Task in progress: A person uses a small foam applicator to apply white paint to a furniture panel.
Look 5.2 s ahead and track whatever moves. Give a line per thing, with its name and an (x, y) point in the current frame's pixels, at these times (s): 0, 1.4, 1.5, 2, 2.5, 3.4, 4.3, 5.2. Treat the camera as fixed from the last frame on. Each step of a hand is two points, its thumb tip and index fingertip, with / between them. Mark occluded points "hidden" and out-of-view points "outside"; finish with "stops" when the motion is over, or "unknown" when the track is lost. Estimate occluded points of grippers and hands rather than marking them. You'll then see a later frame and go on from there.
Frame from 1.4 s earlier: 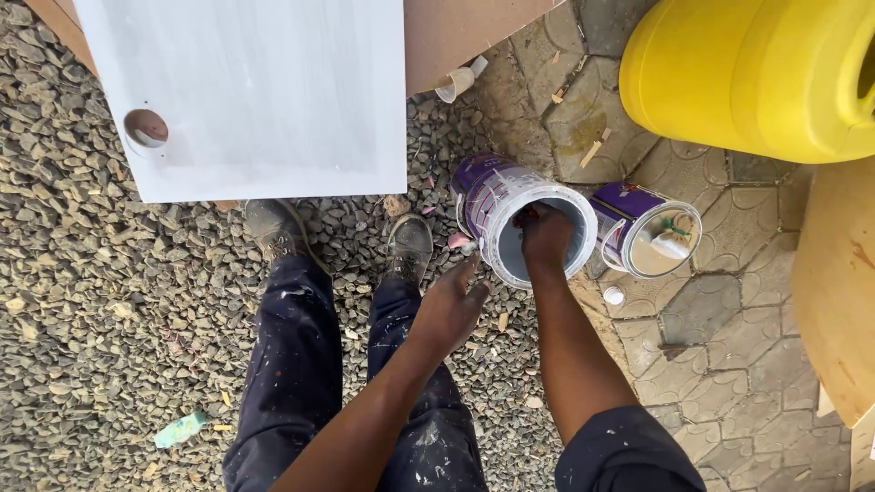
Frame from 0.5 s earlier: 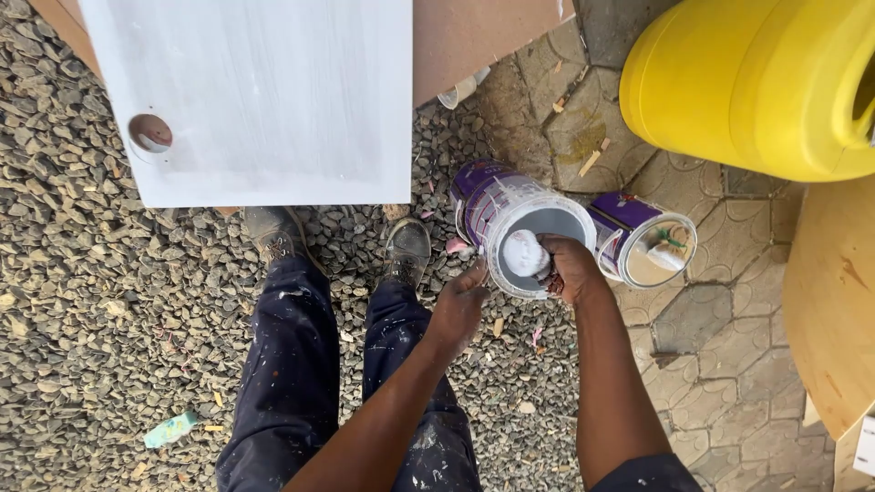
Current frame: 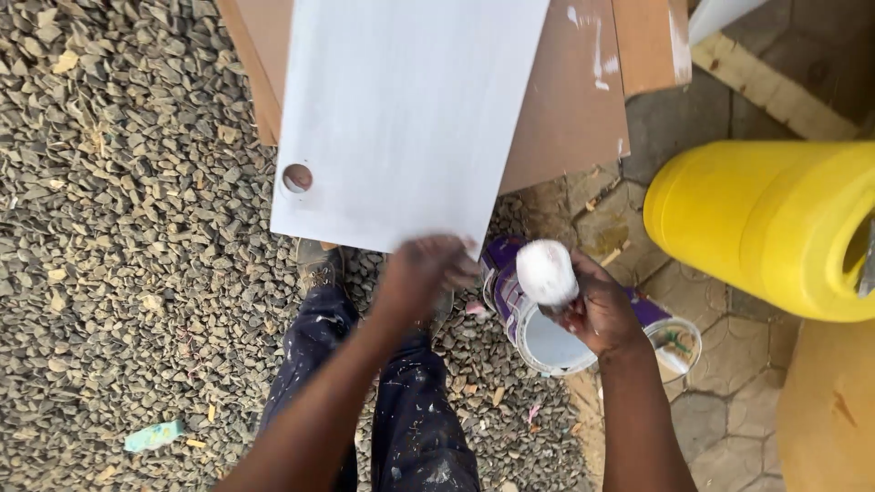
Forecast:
small white foam paint applicator: (547, 273) outside outside (462, 198) outside hidden outside (557, 337)
left hand: (466, 239)/(476, 252) (379, 27)/(362, 116) (378, 25)/(362, 115) (374, 25)/(358, 114) (373, 26)/(358, 115) (370, 42)/(366, 115) (355, 16)/(351, 111) (489, 284)/(470, 313)
right hand: (557, 275)/(542, 259) outside outside (476, 215)/(461, 197) outside unknown

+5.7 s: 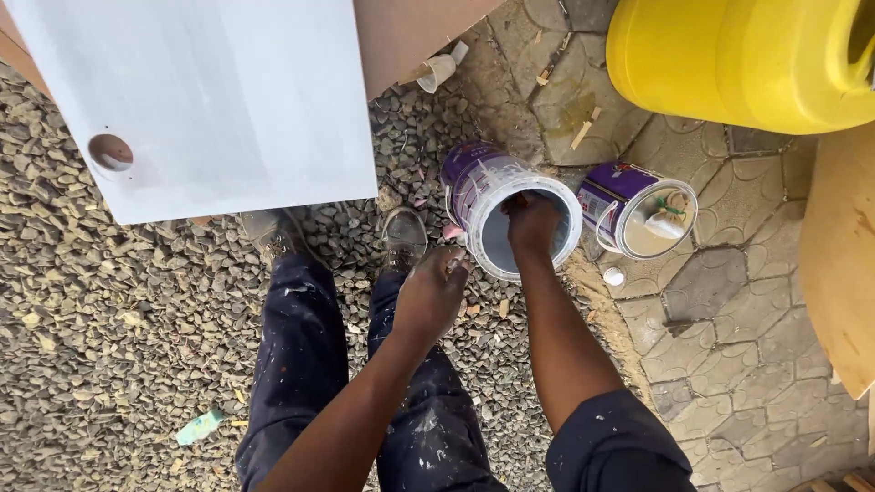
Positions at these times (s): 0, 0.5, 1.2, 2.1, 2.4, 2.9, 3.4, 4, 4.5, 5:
small white foam paint applicator: (515, 204) (507, 219) (504, 249) (300, 122) (228, 123) (262, 146) outside outside outside (239, 191)
left hand: (463, 267)/(461, 255) (463, 255)/(463, 238) (458, 254)/(459, 232) (127, 56)/(173, 112) outside/(119, 45) outside/(102, 12) outside/(110, 13) outside/(66, 26) outside/(81, 32) outside/(110, 9)
right hand: (511, 204)/(512, 201) (518, 211)/(516, 214) (502, 231)/(498, 230) (295, 132)/(304, 81) (240, 108)/(213, 93) (274, 141)/(276, 143) outside outside outside (257, 199)/(243, 192)

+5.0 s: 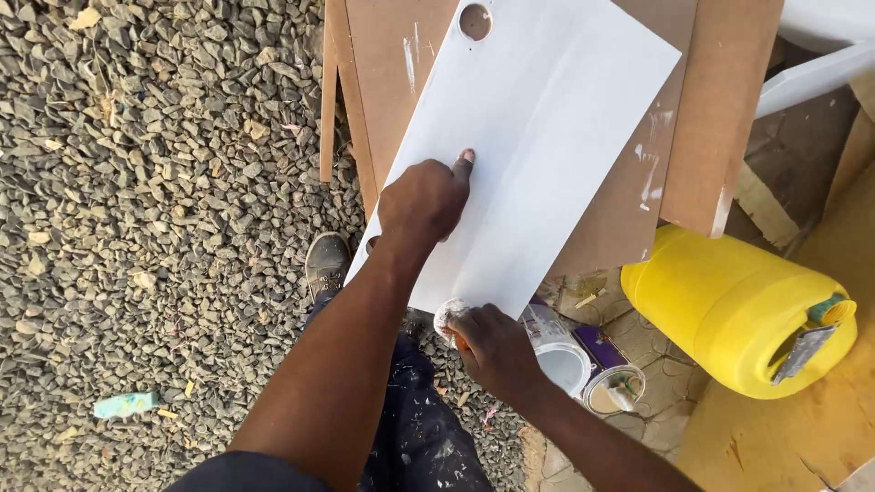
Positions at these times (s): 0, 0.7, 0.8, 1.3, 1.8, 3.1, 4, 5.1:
small white foam paint applicator: (453, 323) (515, 166) (454, 294) (535, 80) (430, 316) (544, 356) (537, 396) (523, 343)
left hand: (462, 163)/(457, 203) (456, 163)/(453, 206) (455, 161)/(452, 202) (454, 164)/(450, 210) (447, 173)/(447, 209) (513, 412)/(505, 397) (515, 410)/(513, 385) (467, 381)/(476, 384)
right hand: (462, 333)/(458, 327) (517, 170)/(534, 173) (462, 288)/(471, 287) (550, 72)/(559, 75) (434, 312)/(440, 316) (539, 354)/(537, 350) (544, 392)/(538, 382) (537, 350)/(530, 331)

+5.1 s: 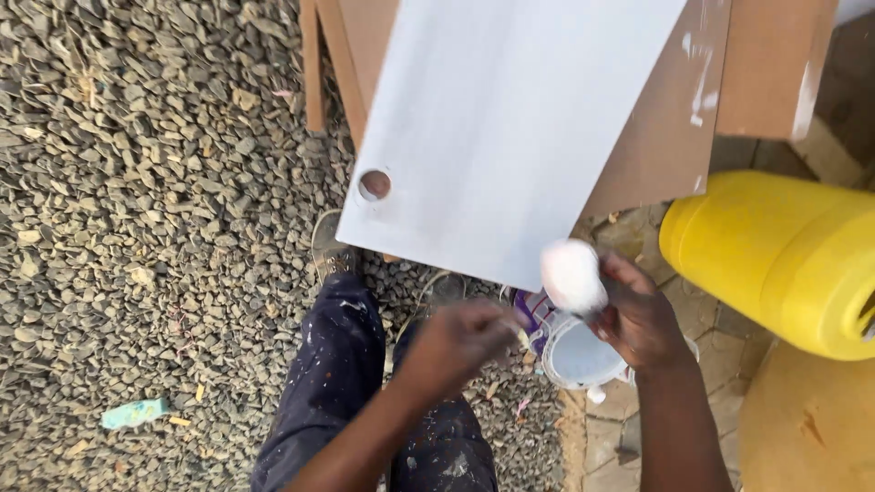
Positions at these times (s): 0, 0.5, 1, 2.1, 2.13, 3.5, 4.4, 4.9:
small white foam paint applicator: (573, 276) (476, 104) outside (434, 193) (455, 148) (464, 58) outside outside
left hand: (509, 322)/(520, 326) (382, 91)/(316, 63) (376, 76)/(304, 55) (345, 52)/(308, 72) (343, 50)/(308, 71) (362, 72)/(321, 81) (381, 78)/(314, 90) (373, 69)/(303, 79)
right hand: (594, 280)/(580, 262) (474, 110)/(474, 104) outside (453, 191)/(460, 189) (487, 135)/(495, 139) (471, 42)/(488, 51) outside outside

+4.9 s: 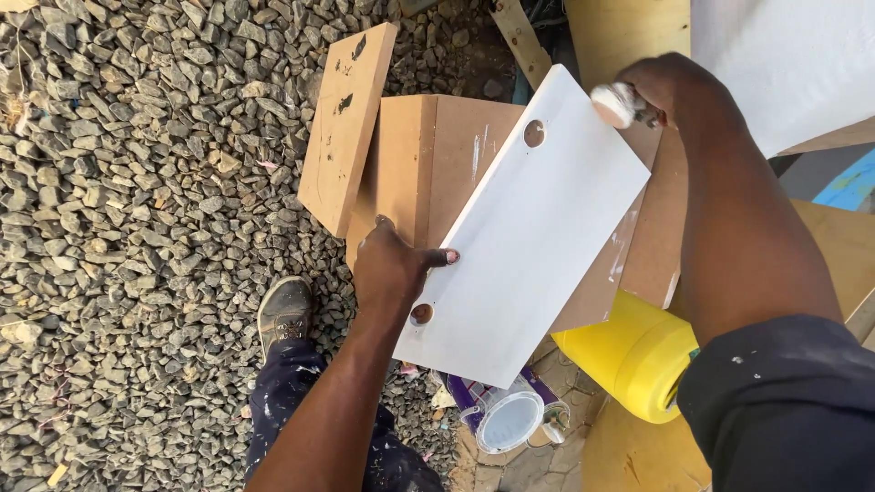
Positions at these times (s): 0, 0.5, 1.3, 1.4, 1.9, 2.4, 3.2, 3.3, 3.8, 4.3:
small white foam paint applicator: (617, 105) (604, 111) (469, 236) (439, 284) (410, 445) (512, 417) (503, 416) (505, 423) (497, 432) (502, 432)
left hand: (459, 257)/(401, 250) (458, 258)/(387, 224) (404, 217)/(388, 229) (392, 221)/(391, 238) (327, 324)/(350, 308) (497, 445)/(488, 431) (506, 435)/(495, 424) stops
right hand: (622, 91)/(627, 103) (610, 103)/(612, 103) (469, 244)/(480, 233) (440, 290)/(451, 277) (415, 454)/(414, 434) (503, 419)/(504, 413) (513, 417)/(510, 409) (515, 426)/(511, 418) (502, 434)/(499, 426) (506, 436)/(503, 427)

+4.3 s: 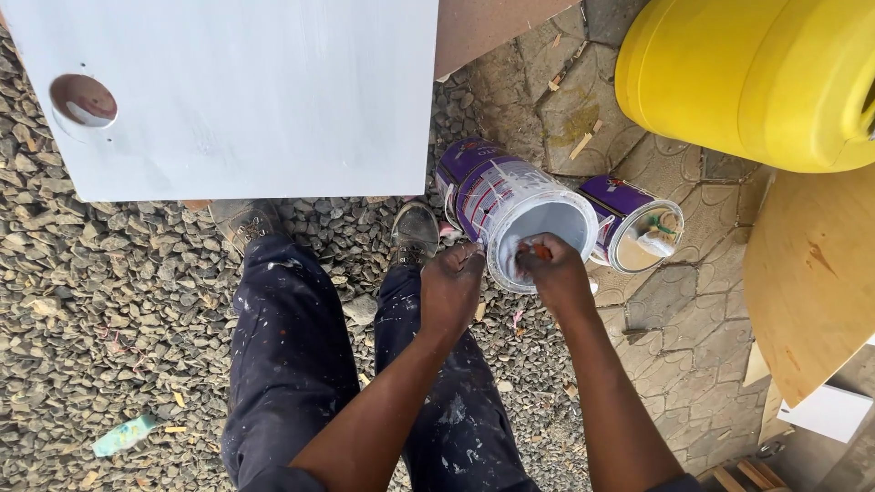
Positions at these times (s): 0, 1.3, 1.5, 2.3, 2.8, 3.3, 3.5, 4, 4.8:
small white foam paint applicator: (517, 256) (525, 246) (524, 260) (393, 119) outside (402, 68) (367, 249) outside outside
left hand: (480, 257)/(480, 246) (482, 259)/(481, 249) (478, 258)/(478, 247) (384, 224)/(402, 213) (399, 270)/(410, 282) (265, 243)/(309, 263) (5, 164)/(106, 145) outside outside
right hand: (523, 259)/(519, 248) (538, 252)/(534, 240) (533, 252)/(526, 245) (413, 112)/(392, 99) outside (428, 70)/(424, 80) (379, 257)/(357, 248) outside outside

